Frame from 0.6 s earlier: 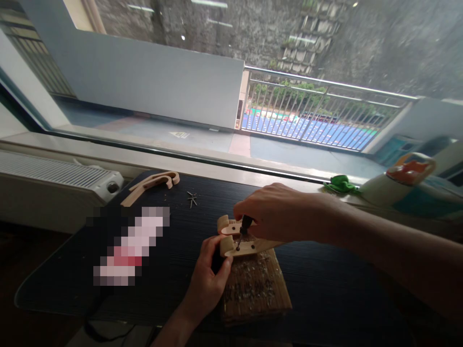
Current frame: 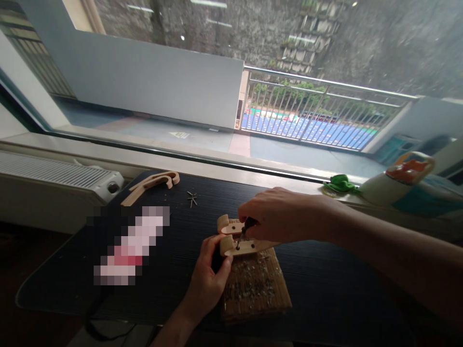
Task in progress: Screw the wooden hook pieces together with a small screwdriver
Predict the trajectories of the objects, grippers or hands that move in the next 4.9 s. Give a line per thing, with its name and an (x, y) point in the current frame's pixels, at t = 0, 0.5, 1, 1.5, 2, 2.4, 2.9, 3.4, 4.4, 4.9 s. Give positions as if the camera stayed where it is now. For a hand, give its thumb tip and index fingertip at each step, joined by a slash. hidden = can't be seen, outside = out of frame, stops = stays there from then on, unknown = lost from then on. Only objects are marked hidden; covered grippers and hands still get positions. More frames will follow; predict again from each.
small black-handled screwdriver: (244, 230) (243, 231) (244, 230) (262, 233) (239, 245) (236, 250) (243, 252) (245, 264) (240, 255) (241, 253)
curved wooden hook piece: (245, 247) (244, 247) (244, 247) (244, 247) (237, 250) stops
right hand: (252, 229)/(251, 230) (255, 228)/(258, 236) (255, 228)/(256, 236) (277, 229)/(276, 233) (242, 248)/(238, 247) (244, 250)/(239, 249) (249, 253)/(238, 249) (249, 248)/(242, 248) (248, 253)/(237, 250) (248, 251)/(240, 251)

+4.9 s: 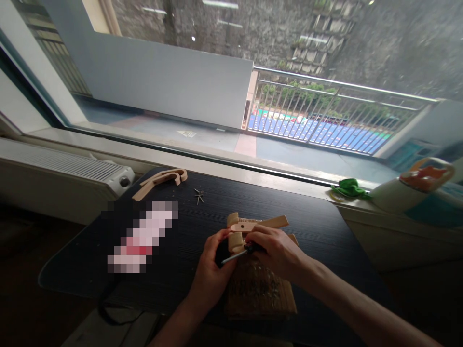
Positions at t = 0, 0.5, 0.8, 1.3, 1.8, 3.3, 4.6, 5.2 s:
small black-handled screwdriver: (247, 251) (248, 246) (248, 245) (247, 247) (248, 247) (261, 238) hidden hidden
curved wooden hook piece: (243, 245) (244, 244) (246, 245) (247, 243) (247, 243) (254, 245) stops
left hand: (237, 252)/(232, 232) (231, 294)/(243, 274) (253, 289)/(255, 256) (254, 279)/(251, 248) (256, 275)/(253, 251) (251, 273)/(252, 246) stops
right hand: (254, 249)/(246, 248) (255, 247)/(246, 247) (254, 248)/(245, 244) (253, 250)/(243, 247) (257, 252)/(244, 249) (271, 233)/(271, 242) (264, 234)/(259, 237) (261, 232)/(256, 238)

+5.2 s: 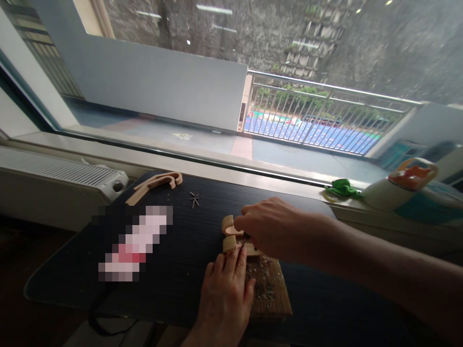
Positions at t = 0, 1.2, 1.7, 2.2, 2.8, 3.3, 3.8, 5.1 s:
small black-handled screwdriver: hidden (248, 230) (249, 233) (249, 232) (248, 235) (248, 233) (248, 238) (257, 222)
curved wooden hook piece: (247, 250) (248, 248) (248, 249) (248, 249) (248, 249) (249, 249) (251, 254) (256, 236)
left hand: (245, 273)/(247, 249) (245, 274)/(246, 248) (245, 273)/(246, 247) (245, 274)/(247, 247) (245, 274)/(246, 248) (246, 274)/(246, 247) (223, 280)/(217, 246) (246, 248)/(244, 238)
right hand: (255, 235)/(250, 241) (252, 233)/(261, 235) (255, 234)/(250, 238) (254, 231)/(257, 236) (248, 227)/(257, 233) (255, 232)/(256, 235) (247, 232)/(249, 229) (260, 215)/(261, 218)

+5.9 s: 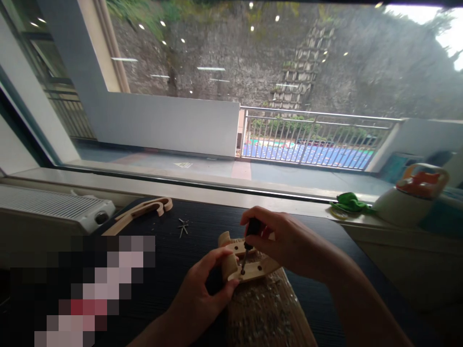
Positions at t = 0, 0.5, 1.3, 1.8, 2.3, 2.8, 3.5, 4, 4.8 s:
left hand: (234, 278)/(234, 252) (235, 278)/(236, 256) (237, 278)/(239, 263) stops
right hand: (251, 237)/(243, 227) (253, 234)/(239, 217) (255, 233)/(242, 220) (250, 233)/(251, 227) (251, 230)/(246, 227) (253, 233)/(241, 225) (255, 230)/(243, 218) (256, 227)/(242, 222) (251, 233)/(239, 223)

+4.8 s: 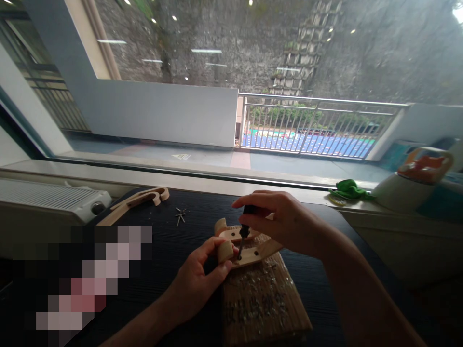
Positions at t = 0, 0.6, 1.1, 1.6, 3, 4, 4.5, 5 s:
left hand: (232, 262)/(234, 250) (231, 260)/(235, 251) (231, 261)/(234, 250) (231, 262)/(234, 250) (226, 266)/(229, 243) stops
right hand: (245, 219)/(233, 209) (246, 216)/(232, 209) (249, 218)/(234, 206) (250, 217)/(234, 205) (254, 220)/(237, 206) (247, 224)/(238, 215) (242, 220)/(242, 214) (241, 219)/(231, 207)

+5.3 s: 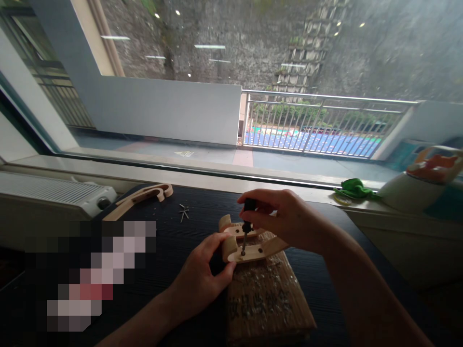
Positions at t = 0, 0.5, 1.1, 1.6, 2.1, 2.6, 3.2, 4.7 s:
right hand: (246, 217)/(238, 208) (240, 215)/(246, 211) (248, 217)/(241, 212) (244, 215)/(248, 212) (247, 213)/(245, 207) (244, 213)/(243, 205) (250, 211)/(248, 205) (261, 205)/(243, 198)

